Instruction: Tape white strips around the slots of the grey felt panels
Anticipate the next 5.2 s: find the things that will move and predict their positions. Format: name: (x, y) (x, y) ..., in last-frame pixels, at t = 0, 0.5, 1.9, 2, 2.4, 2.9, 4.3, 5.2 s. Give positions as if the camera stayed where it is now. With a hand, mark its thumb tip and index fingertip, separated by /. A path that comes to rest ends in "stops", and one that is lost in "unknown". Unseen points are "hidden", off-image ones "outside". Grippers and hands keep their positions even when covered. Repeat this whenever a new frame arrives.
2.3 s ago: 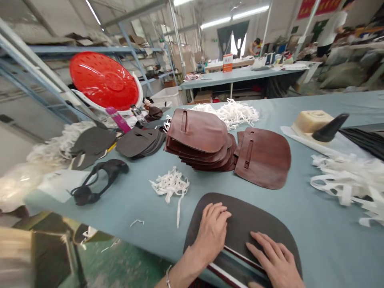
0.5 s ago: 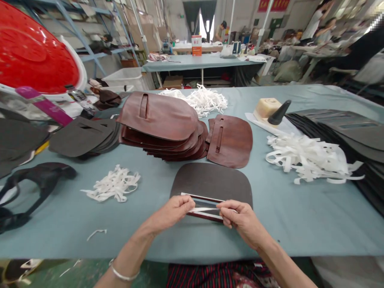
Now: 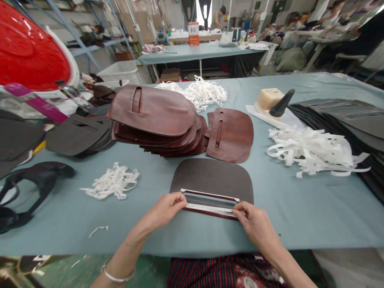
white tape strip: (209, 208) (209, 206) (208, 204) (208, 204) (207, 203) (206, 201) (215, 205) (210, 206)
left hand: (187, 202)/(185, 208) (179, 199)/(180, 203) (189, 213)/(191, 199) (190, 217)/(194, 200) (196, 218)/(197, 200) (197, 210)/(200, 196) (180, 203)/(182, 189) (184, 204)/(190, 195)
right hand: (236, 210)/(234, 215) (237, 210)/(239, 217) (246, 212)/(244, 215) (246, 212)/(244, 214) (245, 210)/(244, 213) (226, 208)/(222, 209) (192, 197)/(187, 195) (235, 217)/(229, 215)

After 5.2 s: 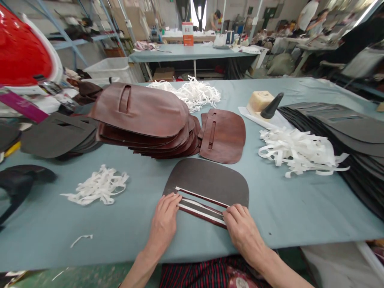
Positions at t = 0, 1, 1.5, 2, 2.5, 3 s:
grey slotted panel with brown leather face: (207, 190) (207, 190) (208, 192) (209, 196) (208, 197) (209, 199)
left hand: (176, 207)/(182, 197) (175, 209)/(184, 198) (195, 220)/(199, 204) (196, 227)/(203, 218) stops
right hand: (226, 218)/(221, 216) (233, 227)/(225, 218) (228, 226)/(220, 219) (213, 215)/(206, 209) (212, 218)/(200, 213) (234, 225)/(226, 225)

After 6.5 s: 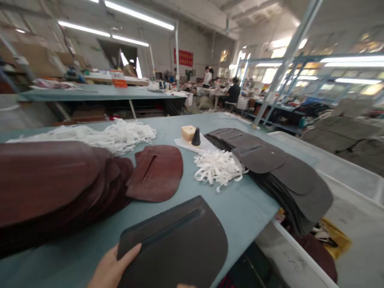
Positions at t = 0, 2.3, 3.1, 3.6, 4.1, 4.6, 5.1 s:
grey slotted panel with brown leather face: (174, 244) outside stops
white tape strip: hidden (200, 203) (182, 250) (153, 274) (148, 257) (150, 251) (146, 253)
right hand: outside/(167, 284) (193, 223)/(198, 223) (198, 213)/(201, 214) (177, 261)/(179, 266) (186, 231)/(189, 238) (187, 228)/(190, 234) (190, 226)/(191, 232)

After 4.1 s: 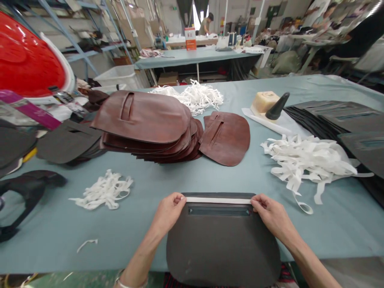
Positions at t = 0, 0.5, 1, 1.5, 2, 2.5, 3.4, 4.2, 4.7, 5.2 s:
grey slotted panel with brown leather face: (222, 240) (222, 240) (222, 240) (222, 240) (222, 240) (222, 240) (210, 240) (205, 233) (199, 226) (192, 248)
white tape strip: (217, 201) (220, 195) (229, 194) (228, 196) (205, 197) (206, 201) (196, 207) (188, 205) (172, 226) (172, 226)
tangled bunch of white strips: (105, 191) (105, 191) (105, 191) (105, 191) (105, 191) (105, 191) (105, 191) (105, 191) (104, 188) (149, 190)
left hand: (186, 198)/(184, 203) (185, 196)/(182, 203) (187, 196)/(182, 203) (195, 204)/(195, 196) (185, 205)/(189, 195) (185, 202)/(185, 188) (184, 205)/(192, 195) (179, 203)/(179, 194) (123, 191)/(118, 185) (145, 215)/(149, 211)
right hand: (252, 200)/(252, 207) (253, 198)/(253, 204) (255, 198)/(255, 203) (250, 202)/(241, 197) (216, 198)/(222, 195) (189, 196)/(185, 194) (223, 208)/(214, 200) (223, 207)/(216, 198) (215, 206)/(213, 199) (171, 202)/(171, 206)

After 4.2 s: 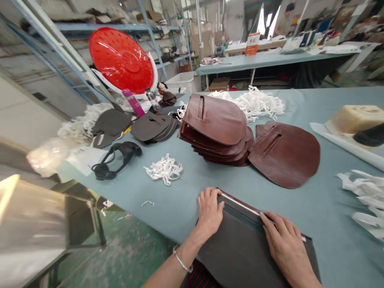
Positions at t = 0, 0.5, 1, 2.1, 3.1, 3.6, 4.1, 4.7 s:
grey slotted panel with brown leather face: (249, 246) (245, 236) (258, 254) stops
white tape strip: (252, 210) (268, 225) stops
tangled bunch of white strips: (164, 169) (165, 167) (195, 181) (210, 188) (218, 194) (214, 195) (203, 184) (215, 183)
left hand: (221, 203)/(222, 195) (180, 175)/(177, 168) (194, 201)/(198, 199) (214, 204)/(218, 192) (187, 169)/(183, 160) (206, 176)/(205, 177) (192, 165)/(190, 166) (214, 193)/(220, 182)
right hand: (268, 229)/(261, 215) (262, 225)/(259, 215) (217, 200)/(216, 203) (230, 199)/(231, 205) (246, 195)/(244, 199) (263, 191)/(262, 197) (251, 192)/(250, 198) (240, 190)/(238, 195)

